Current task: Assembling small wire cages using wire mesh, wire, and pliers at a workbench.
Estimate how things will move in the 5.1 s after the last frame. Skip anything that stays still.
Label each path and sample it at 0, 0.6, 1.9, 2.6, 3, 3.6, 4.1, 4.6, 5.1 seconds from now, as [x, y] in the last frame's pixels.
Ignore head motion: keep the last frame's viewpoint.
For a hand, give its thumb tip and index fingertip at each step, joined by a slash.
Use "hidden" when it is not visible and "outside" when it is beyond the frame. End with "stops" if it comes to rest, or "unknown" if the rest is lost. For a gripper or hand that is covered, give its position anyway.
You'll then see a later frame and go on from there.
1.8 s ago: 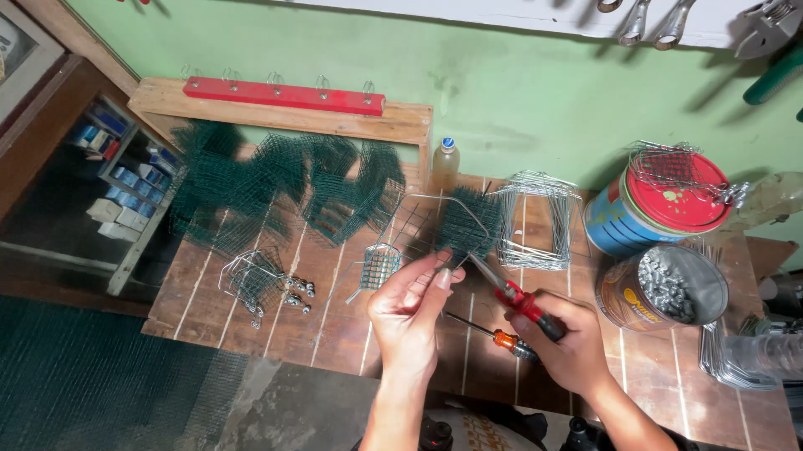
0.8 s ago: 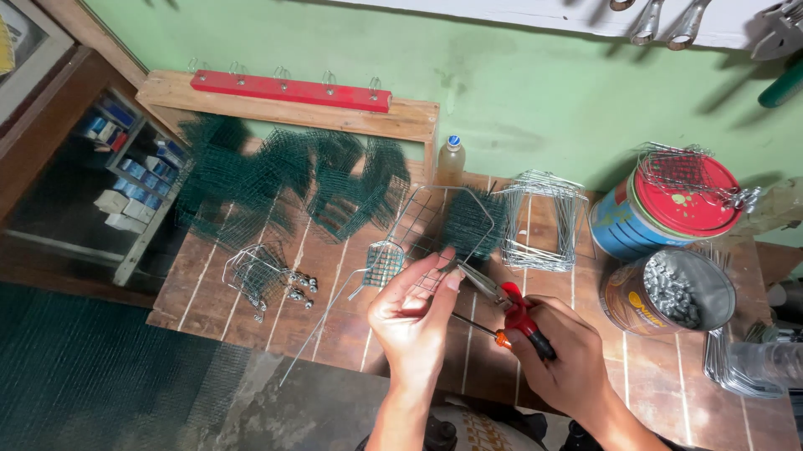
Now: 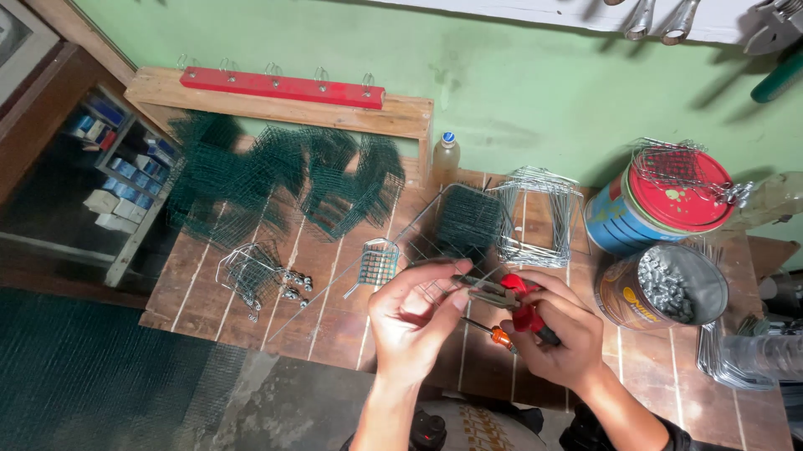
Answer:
red-handled needle-nose pliers: [517, 303] [531, 302] [534, 290] [539, 302] [535, 303] [538, 303] [546, 303] [560, 321] [560, 329]
long-tailed wire frame with mesh panel: [462, 241] [485, 251] [477, 228] [459, 230] [472, 235] [475, 237] [476, 226] [520, 290] [515, 287]
left hand: [461, 299]/[453, 269] [466, 312]/[470, 275] [478, 287]/[471, 249] [480, 272]/[471, 246] [481, 263]/[473, 248] [482, 264]/[474, 252] [479, 275]/[466, 236] [490, 328]/[511, 273] [492, 331]/[506, 278]
right hand: [503, 322]/[520, 312] [517, 301]/[532, 299] [512, 295]/[534, 290] [522, 315]/[542, 308] [524, 327]/[538, 321] [529, 324]/[537, 319] [534, 322]/[543, 310] [539, 338]/[569, 308] [529, 337]/[564, 311]

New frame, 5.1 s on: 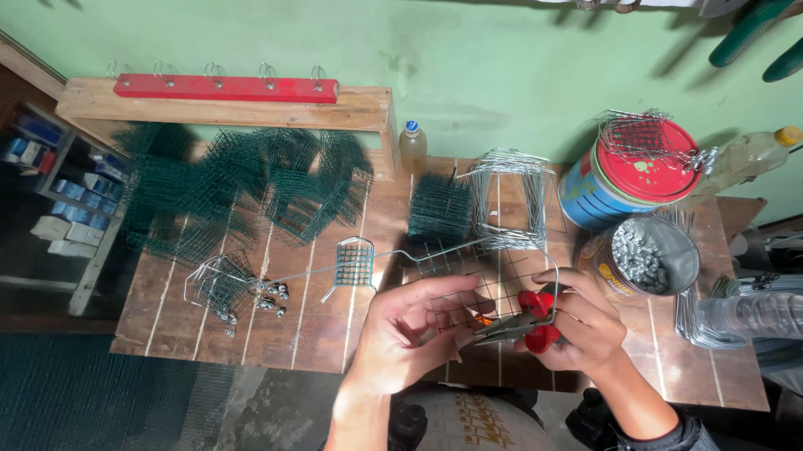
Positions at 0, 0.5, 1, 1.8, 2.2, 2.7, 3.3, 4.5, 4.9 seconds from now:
red-handled needle-nose pliers: [533, 322] [518, 314] [512, 318] [523, 285] [506, 295] [493, 297] [501, 298] [539, 311] [547, 301]
long-tailed wire frame with mesh panel: [483, 288] [452, 263] [444, 256] [445, 221] [422, 200] [429, 209] [448, 234] [521, 221] [517, 222]
left hand: [464, 335]/[473, 280] [452, 305]/[443, 274] [450, 303]/[432, 260] [447, 296]/[436, 226] [439, 277]/[410, 212] [441, 279]/[415, 222] [443, 269]/[454, 229] [475, 323]/[487, 222] [485, 323]/[487, 220]
right hand: [503, 333]/[535, 303] [513, 338]/[524, 325] [517, 339]/[517, 335] [527, 306]/[528, 312] [510, 320]/[514, 313] [501, 321]/[499, 317] [507, 316]/[512, 323] [540, 318]/[557, 311] [542, 317]/[561, 306]

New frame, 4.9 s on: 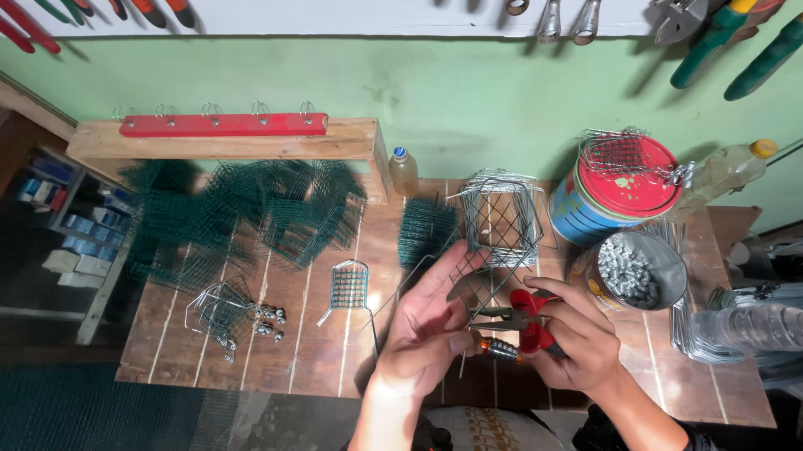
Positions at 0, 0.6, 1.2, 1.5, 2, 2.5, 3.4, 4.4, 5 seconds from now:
red-handled needle-nose pliers: [526, 322] [534, 318] [541, 305] [539, 311] [544, 302] [543, 306] [568, 320] [564, 319] [557, 315]
long-tailed wire frame with mesh panel: [487, 247] [480, 224] [473, 226] [476, 231] [480, 230] [469, 227] [551, 274] [532, 249] [519, 239]
left hand: [458, 346]/[460, 246] [484, 321]/[452, 231] [488, 308]/[448, 237] [490, 300]/[457, 245] [493, 294]/[465, 245] [492, 292]/[458, 242] [509, 361]/[517, 258] [513, 343]/[490, 250] [509, 321]/[482, 251]
right hand: [522, 338]/[539, 327] [531, 331]/[549, 325] [543, 325]/[563, 314] [548, 334]/[553, 322] [544, 325]/[563, 314] [544, 329]/[552, 313] [569, 323]/[583, 306] [569, 334]/[577, 320] [567, 336]/[569, 325]

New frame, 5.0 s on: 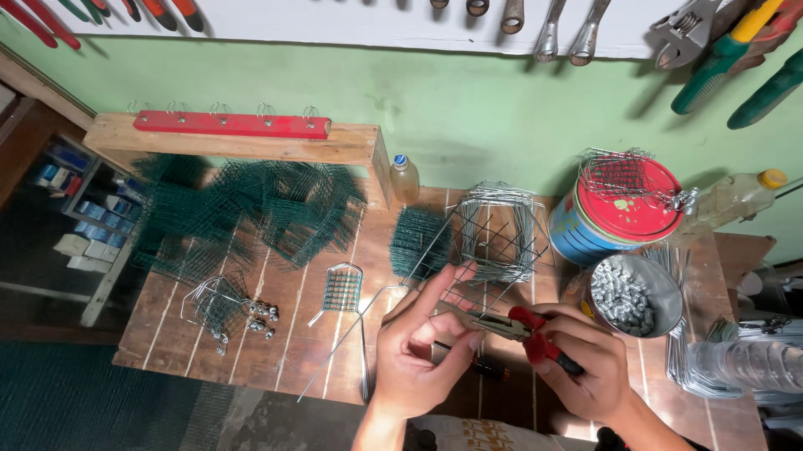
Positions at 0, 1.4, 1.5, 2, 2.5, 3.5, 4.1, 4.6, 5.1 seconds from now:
red-handled needle-nose pliers: [529, 335] [524, 337] [525, 336] [539, 314] [599, 245] [546, 306] [521, 307] [507, 306] [510, 307]
long-tailed wire frame with mesh panel: [487, 257] [507, 280] [509, 281] [447, 234] [507, 274] [456, 257] [430, 258] [422, 278] [422, 276]
left hand: [473, 339]/[448, 267] [472, 332]/[493, 288] [469, 330]/[488, 289] [455, 312]/[419, 241] [477, 346]/[477, 267] [471, 295]/[467, 256] [442, 289]/[432, 243] [435, 293]/[434, 257] [433, 306]/[422, 254]
right hand: [538, 357]/[541, 345] [516, 364]/[517, 327] [521, 362]/[517, 322] [530, 344]/[519, 304] [552, 280]/[558, 253] [551, 331]/[560, 330] [523, 323]/[521, 323] [510, 312]/[507, 327] [499, 324]/[511, 327]

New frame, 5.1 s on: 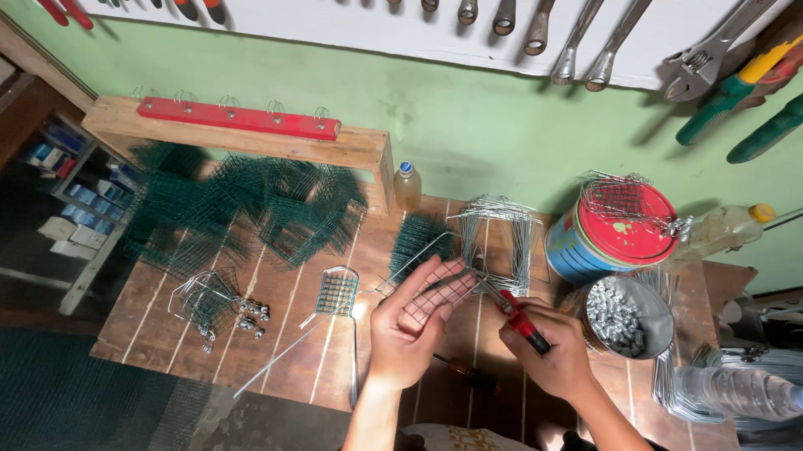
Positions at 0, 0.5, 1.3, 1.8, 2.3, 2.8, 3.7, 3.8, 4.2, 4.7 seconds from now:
red-handled needle-nose pliers: [516, 316] [529, 318] [528, 325] [530, 328] [528, 326] [527, 327] [526, 330] stops
long-tailed wire frame with mesh panel: [435, 278] [458, 304] [462, 315] [453, 307] [449, 301] [444, 302] [440, 306] [440, 305] [435, 310] [434, 319]
left hand: [444, 309]/[438, 256] [453, 342]/[451, 269] [457, 354]/[462, 279] [457, 344]/[451, 272] [458, 332]/[441, 270] [455, 330]/[440, 275] [451, 338]/[431, 275] [451, 336]/[431, 275] [451, 336]/[437, 294] [449, 332]/[442, 312]
right hand: [504, 332]/[516, 336] [507, 340]/[533, 323] [506, 339]/[530, 325] [508, 342]/[533, 329] [509, 345]/[536, 336] [517, 347]/[529, 339] [513, 354]/[527, 340] [515, 352]/[528, 342] [519, 357]/[529, 347] [517, 357]/[521, 347]

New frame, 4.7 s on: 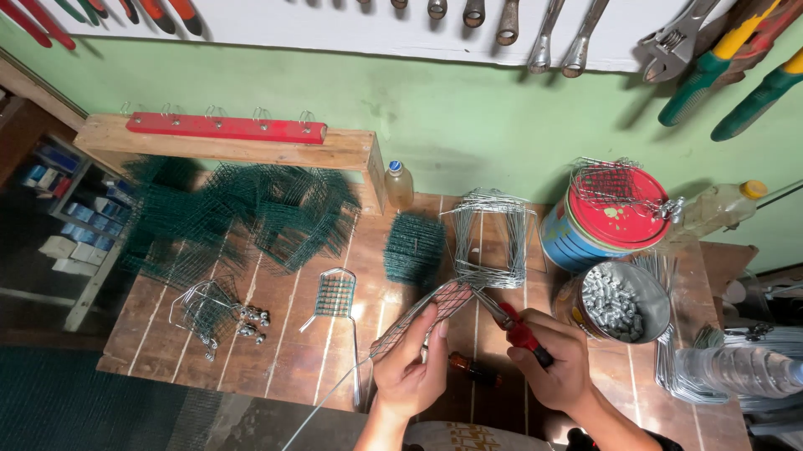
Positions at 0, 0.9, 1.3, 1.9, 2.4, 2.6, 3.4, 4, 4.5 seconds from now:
red-handled needle-nose pliers: [513, 326] [505, 325] [514, 319] [531, 330] [538, 341] [537, 338] [525, 345] [526, 348] [562, 288]
long-tailed wire frame with mesh panel: [424, 316] [422, 305] [417, 296] [442, 316] [448, 323] [439, 322] [440, 330] [444, 333] [454, 307]
left hand: [440, 329]/[431, 308] [437, 328]/[417, 285] [431, 329]/[403, 267] [445, 352]/[440, 281] [448, 363]/[444, 290] [443, 358]/[432, 288] [447, 363]/[439, 299] [448, 366]/[443, 305] [456, 351]/[440, 278]
right hand: [510, 350]/[514, 340] [507, 341]/[507, 347] [509, 350]/[524, 332] [518, 344]/[540, 323] [516, 350]/[549, 330] [524, 353]/[549, 335] [524, 377]/[539, 353] [526, 388]/[541, 358] [549, 323]/[547, 319]

